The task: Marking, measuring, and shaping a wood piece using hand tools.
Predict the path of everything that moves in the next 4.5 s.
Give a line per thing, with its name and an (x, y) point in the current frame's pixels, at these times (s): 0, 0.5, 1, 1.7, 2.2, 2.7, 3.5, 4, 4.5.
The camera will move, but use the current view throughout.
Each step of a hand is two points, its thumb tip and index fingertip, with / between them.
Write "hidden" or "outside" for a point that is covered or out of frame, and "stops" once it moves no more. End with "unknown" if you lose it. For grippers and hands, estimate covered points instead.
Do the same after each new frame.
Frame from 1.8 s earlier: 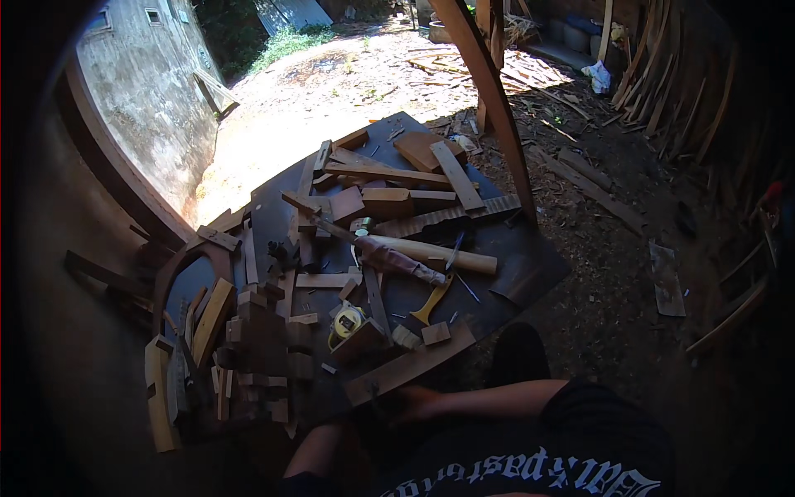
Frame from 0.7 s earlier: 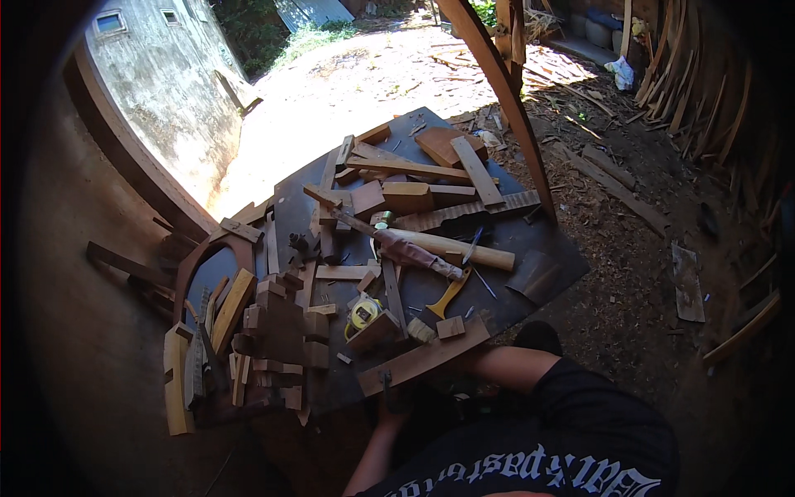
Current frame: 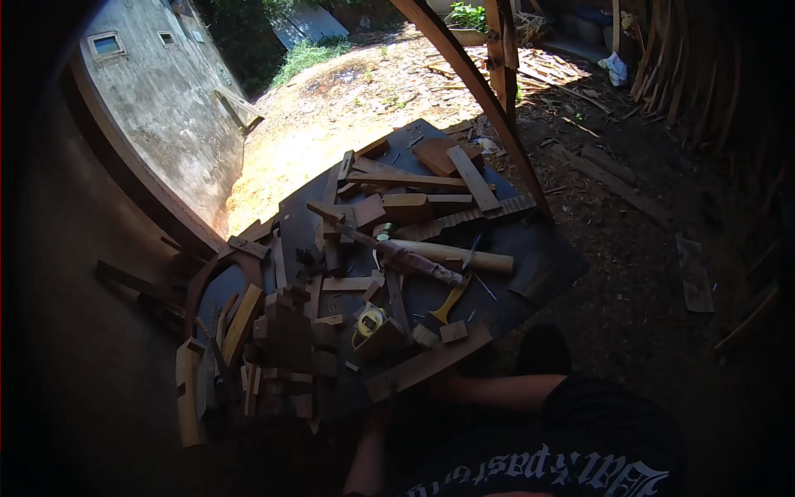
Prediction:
metal C-clamp: (394, 396) (371, 406) (366, 400) (361, 399) (364, 396) (366, 399) (364, 403) (369, 397) (374, 397)
left hand: (387, 400)/(383, 383) (390, 397)/(399, 384) (393, 393)/(405, 381) (397, 394)/(401, 380) (417, 396)/(408, 378) (409, 392)/(405, 377) (399, 392)/(402, 384) (406, 361)/(415, 359) (394, 354)/(408, 355)

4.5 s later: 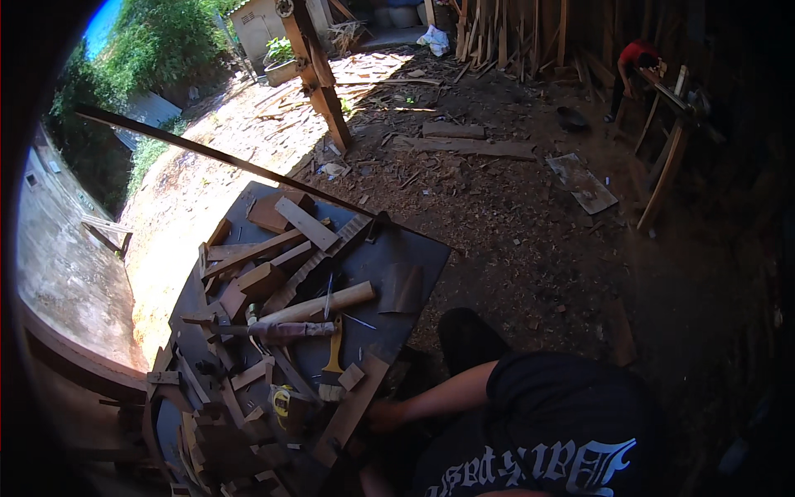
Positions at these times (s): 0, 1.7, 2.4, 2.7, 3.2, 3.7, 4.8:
metal C-clamp: (343, 455) (357, 442) (372, 410) (384, 428) (388, 443) (394, 440) (400, 425)
small wooden block: (352, 376) (352, 376) (352, 376) (352, 376) (352, 376) (352, 376) (361, 398)
flat thin wooden plank: (350, 410) (350, 410) (350, 410) (350, 410) (350, 414) (344, 408) (334, 402)
left hand: (335, 409)/(346, 405) (328, 426)/(344, 409) (358, 416)/(370, 409) (375, 423)/(380, 420) (376, 426)/(383, 426) (379, 423)/(387, 418) (386, 415)/(390, 415)
right hand: (368, 430)/(358, 422) (379, 423)/(368, 420) (400, 421)/(388, 412) (374, 430)/(356, 426) (364, 423)/(348, 417) (355, 417)/(349, 412) (377, 392)/(370, 386)

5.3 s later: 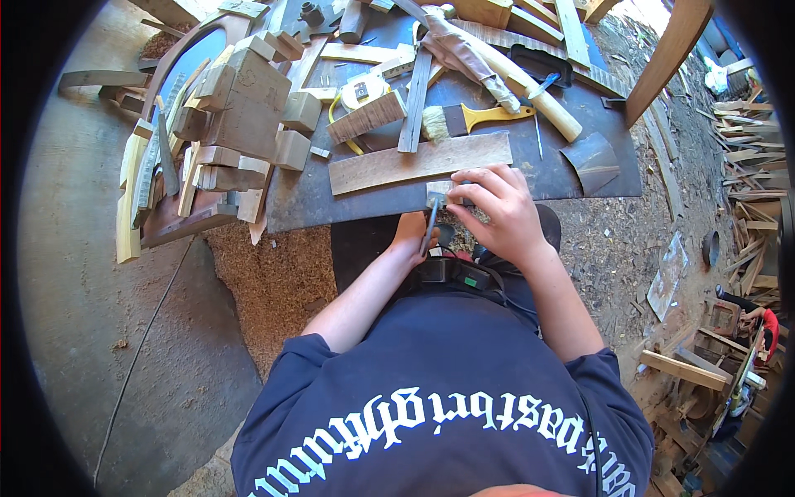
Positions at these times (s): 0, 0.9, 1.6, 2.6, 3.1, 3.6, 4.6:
metal C-clamp: (431, 225) (432, 217) (405, 214) (405, 202) (412, 199) (408, 201) (398, 197)
left hand: (423, 204)/(433, 209) (434, 198)/(441, 207) (429, 233)/(436, 210) (427, 207)/(429, 177) (448, 196)/(448, 166) (439, 203)/(438, 175) (405, 194)/(397, 171)
right hand: (457, 209)/(460, 198) (448, 207)/(448, 193) (434, 211)/(439, 202) (431, 206)/(434, 194) stops

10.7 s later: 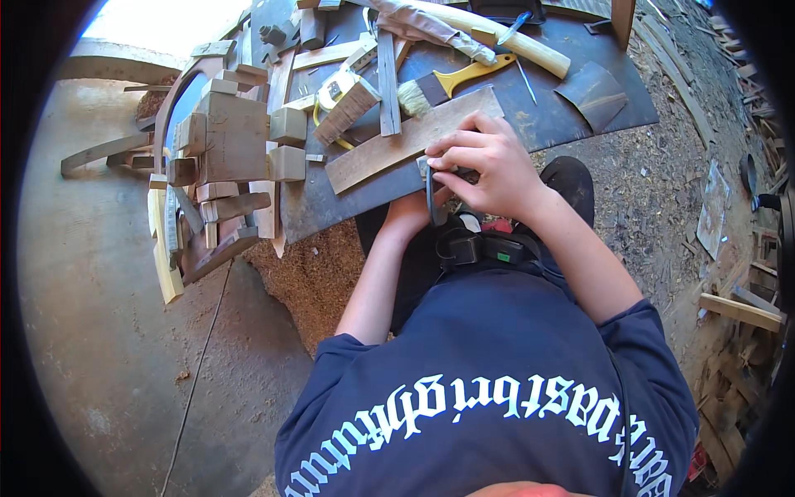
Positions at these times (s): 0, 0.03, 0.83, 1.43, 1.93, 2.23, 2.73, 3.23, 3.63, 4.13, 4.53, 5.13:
metal C-clamp: (430, 194) (429, 193) (443, 191) (449, 185) (456, 184) (452, 188) (449, 199) (445, 200) (442, 196) stops
left hand: (453, 184)/(439, 159) (452, 185)/(438, 159) (455, 179)/(446, 162) (448, 180)/(438, 162) (454, 184)/(433, 160) (463, 216)/(447, 178) (459, 215)/(451, 200) (454, 213)/(448, 201) (451, 213)/(452, 190) (452, 210)/(449, 183) (452, 213)/(449, 194) (455, 210)/(448, 189)
right hand: (444, 177)/(443, 167) (444, 177)/(442, 168) (445, 174)/(444, 167) (446, 176)/(443, 167) (488, 202)/(486, 183) (447, 210)/(439, 186) (453, 203)/(456, 192) (477, 224)/(474, 208) (447, 182)/(438, 151) (443, 184)/(436, 156) (479, 206)/(486, 201) (446, 191)/(437, 166)

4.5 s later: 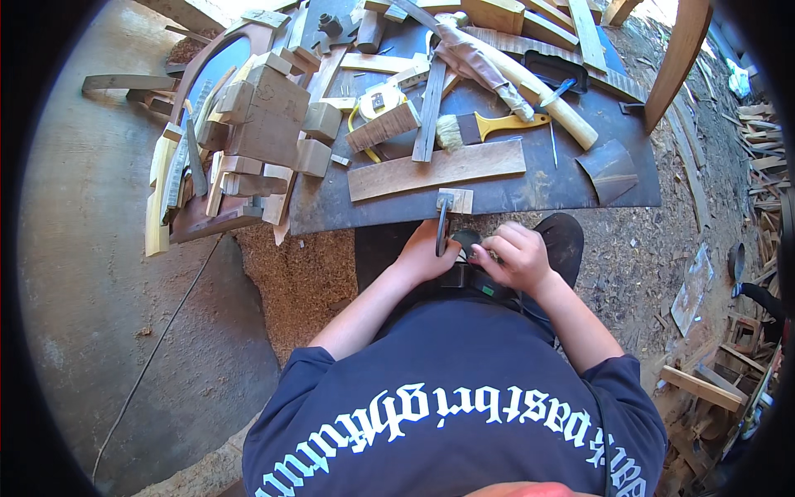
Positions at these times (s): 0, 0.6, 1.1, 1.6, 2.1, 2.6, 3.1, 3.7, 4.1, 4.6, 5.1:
metal C-clamp: (442, 226) (444, 223) (452, 223) (455, 222) (515, 221) (541, 213) (554, 209) (547, 214) (545, 211) stops
small wooden block: (456, 201) (456, 201) (456, 201) (462, 199) (533, 199) (576, 191) (578, 190) (570, 195) (556, 186) stops
left hand: (449, 244)/(451, 225) (454, 241)/(452, 220) (458, 238)/(455, 216) (455, 237)/(460, 208) (510, 244)/(517, 208) (543, 235)/(551, 204) (552, 228)/(557, 195) (552, 234)/(546, 197) (551, 232)/(545, 198) stops
right hand: (480, 244)/(487, 242) (448, 222)/(446, 196) (469, 236)/(476, 228) (468, 216)/(472, 188) (537, 216)/(546, 194) (581, 206)/(591, 186) (576, 206)/(581, 182) (572, 214)/(579, 193) (543, 229)/(552, 210) (537, 224)/(524, 205) (535, 213)/(519, 200)

